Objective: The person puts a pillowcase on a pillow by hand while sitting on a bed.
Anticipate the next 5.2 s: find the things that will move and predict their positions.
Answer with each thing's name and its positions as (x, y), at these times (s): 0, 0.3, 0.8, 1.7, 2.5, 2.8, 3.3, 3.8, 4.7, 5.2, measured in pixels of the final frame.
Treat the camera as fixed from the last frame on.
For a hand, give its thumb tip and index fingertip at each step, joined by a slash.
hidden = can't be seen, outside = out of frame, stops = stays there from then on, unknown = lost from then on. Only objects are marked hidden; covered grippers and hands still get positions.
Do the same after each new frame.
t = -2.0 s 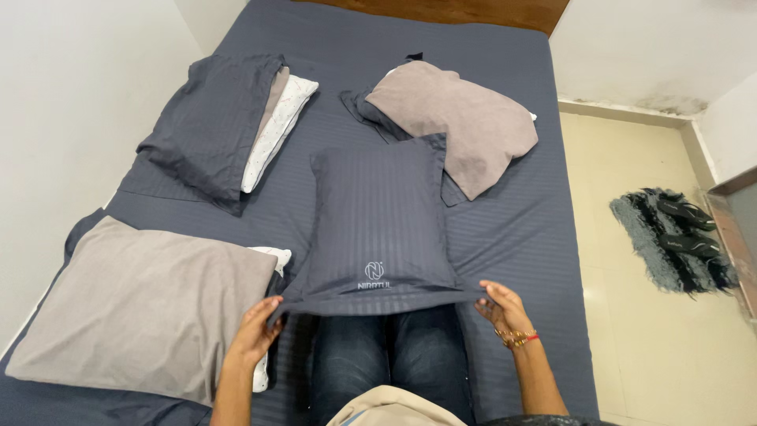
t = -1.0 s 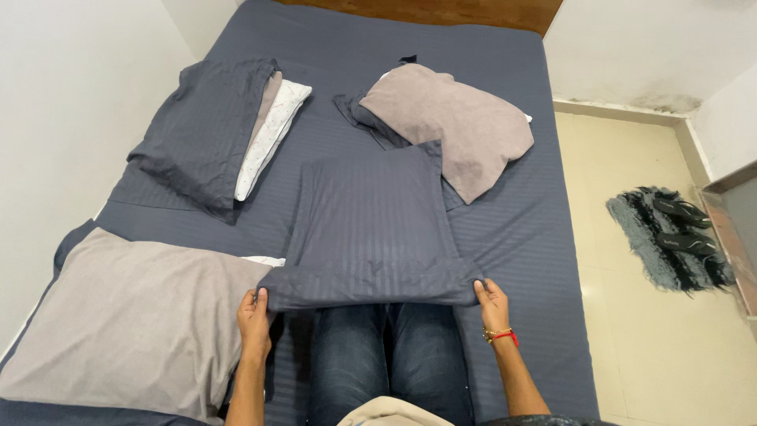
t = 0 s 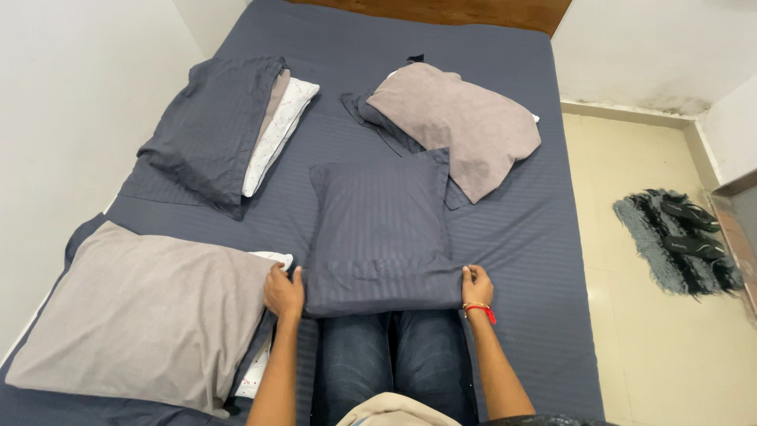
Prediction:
pillow in dark gray striped case: (382, 237) (382, 238) (383, 238) (325, 234) (326, 232) (330, 225) (328, 233) (326, 232) (295, 123) (303, 122)
left hand: (302, 268)/(284, 265) (374, 284)/(358, 251) (367, 291)/(329, 251) (288, 235)/(259, 197) (299, 244)/(266, 225) (265, 233)/(243, 223) (272, 233)/(256, 218) (271, 245)/(234, 256) (252, 131)/(214, 138) (357, 213)/(341, 174)
right hand: (465, 265)/(470, 264) (377, 311)/(378, 277) (395, 281)/(425, 243) (324, 299)/(338, 270) (392, 195)/(413, 186) (279, 251)/(270, 221) (331, 180)/(343, 160) (385, 189)/(410, 188) (371, 95)/(380, 80) (425, 158)/(428, 117)

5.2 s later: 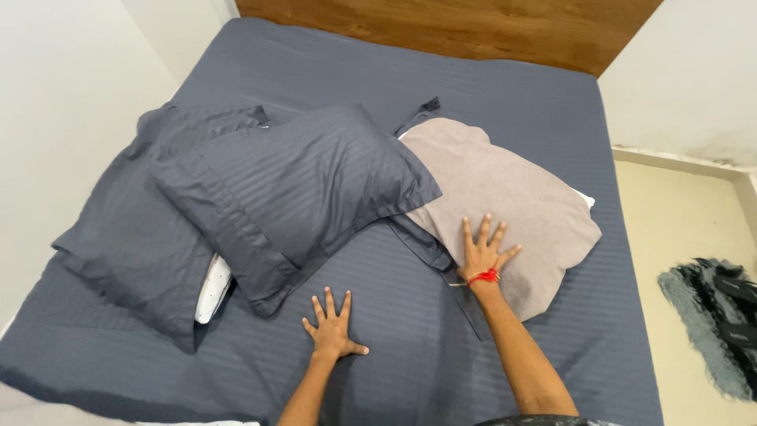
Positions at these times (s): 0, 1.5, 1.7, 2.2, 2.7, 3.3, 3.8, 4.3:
pillow in dark gray striped case: (296, 189) (296, 189) (296, 189) (303, 212) (327, 207) (414, 137) stops
taupe pillowcase: (503, 207) (402, 385) (387, 381) (394, 356) (394, 356) (394, 356) (399, 372) (407, 399)
white dotted pillow: hidden outside outside hidden hidden (435, 279) (442, 288) (432, 335)
dark gray pillowcase: (423, 243) (464, 314) (475, 316) (341, 303) (341, 303) (341, 303) (425, 268) (410, 323)
left hand: (367, 356)/(348, 291) outside/(329, 390) outside/(295, 391) (257, 274)/(215, 273) (276, 235)/(264, 232) (318, 244)/(292, 225) (330, 401)/(326, 380) outside
right hand: (460, 272)/(467, 220) outside outside (396, 242)/(433, 217) (405, 217)/(415, 214) (471, 225)/(504, 220) outside/(475, 422) outside

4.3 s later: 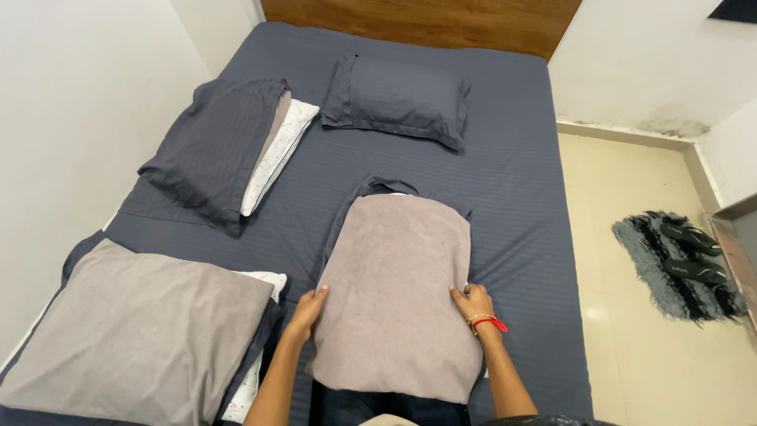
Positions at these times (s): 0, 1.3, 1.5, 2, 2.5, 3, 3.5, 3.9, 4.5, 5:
taupe pillowcase: (394, 293) (398, 278) (401, 281) (398, 279) (397, 274) (393, 238) (371, 252) (386, 258) (362, 244) (326, 251)
white dotted pillow: (400, 195) (391, 292) stops
dark gray pillowcase: (384, 187) (335, 224) (335, 228) (333, 234) (329, 233) (269, 270) (211, 274) (188, 281) (144, 289) (144, 289)
left hand: (326, 285)/(324, 290) (313, 313)/(310, 305) (325, 315)/(327, 323) (330, 312)/(332, 311) (343, 314)/(337, 301) (177, 256)/(167, 264) (241, 289)/(214, 272) (286, 268)/(284, 263) (343, 300)/(338, 268) (274, 256)/(291, 242)
right hand: (452, 288)/(467, 291) (416, 278)/(419, 273) (420, 269)/(424, 270) (435, 257)/(437, 259) (438, 253)/(441, 255) (479, 246)/(479, 249) (423, 268)/(417, 272) (464, 257)/(454, 259) (369, 297)/(364, 277) (351, 286)/(358, 254)

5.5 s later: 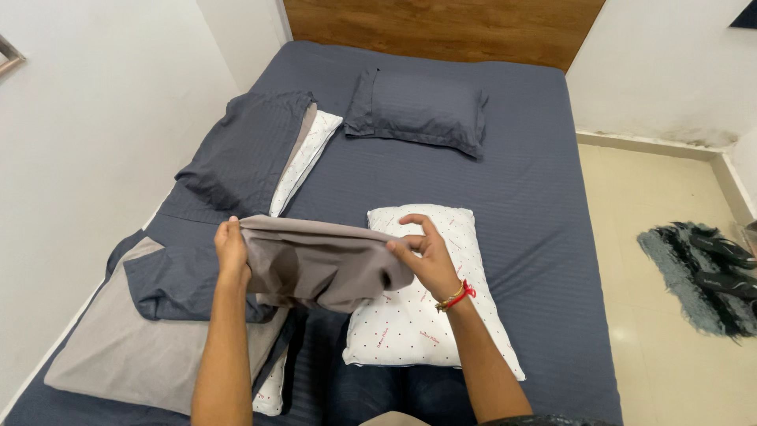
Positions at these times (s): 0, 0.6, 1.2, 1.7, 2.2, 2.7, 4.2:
taupe pillowcase: (322, 260) (302, 292) (296, 289) (305, 288) (322, 240) (423, 184) (433, 193)
left hand: (235, 220)/(244, 227) (321, 329)/(312, 321) (316, 304)/(313, 295) (225, 312)/(230, 286) (257, 198)/(261, 188) (348, 206)/(338, 186) (366, 221)/(352, 204)
right hand: (392, 247)/(399, 225) (370, 318)/(366, 302) (339, 291)/(333, 266) (378, 245)/(372, 240) (398, 180)/(395, 183) (504, 213)/(510, 188) (497, 237)/(507, 232)

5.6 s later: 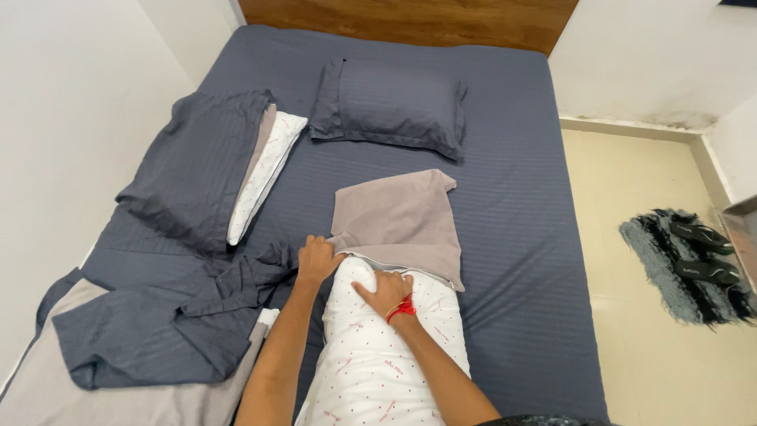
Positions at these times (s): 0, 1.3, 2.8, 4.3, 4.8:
taupe pillowcase: (399, 225) (391, 221) (394, 221) (390, 250) (388, 257)
white dotted pillow: (384, 346) (392, 344) (392, 344) (392, 344) (392, 382)
left hand: (345, 255)/(331, 251) (337, 298)/(340, 294) (394, 268)/(394, 258) (334, 327)/(319, 309) (334, 314)/(333, 311)
right hand: (352, 286)/(376, 284) (435, 255)/(432, 252) (455, 279)/(460, 267) (447, 325)/(459, 312) (378, 371)/(374, 341)

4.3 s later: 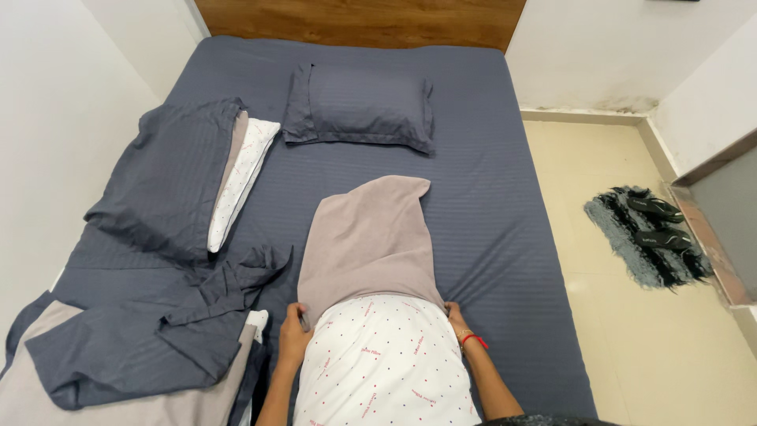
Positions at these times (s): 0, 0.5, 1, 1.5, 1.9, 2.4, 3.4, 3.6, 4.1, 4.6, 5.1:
taupe pillowcase: (369, 245) (367, 250) (361, 266) (370, 264) (370, 261) (372, 261) (371, 276) (371, 284) (380, 288) (367, 279) (368, 284)
white dotted pillow: (381, 353) (382, 372) (384, 375) (387, 378) (387, 378) (387, 378) (390, 386) (391, 394) stops
left hand: (321, 324)/(304, 308) (320, 310)/(319, 308) (321, 335)/(321, 326) (345, 328)/(348, 325) (320, 326)/(312, 317) (325, 331)/(308, 330) (330, 366)/(309, 330) (326, 375)/(304, 349) (305, 364)/(293, 351) (327, 364)/(310, 346) (313, 376)/(294, 359)
right hand: (429, 312)/(440, 299) (365, 355)/(360, 328) (330, 373)/(331, 338) (386, 308)/(389, 289) (440, 305)/(438, 294) (444, 310)/(446, 301) (437, 320)/(429, 311) (432, 337)/(432, 313) (462, 327)/(474, 317) (433, 341)/(435, 326) (440, 329)/(435, 325)

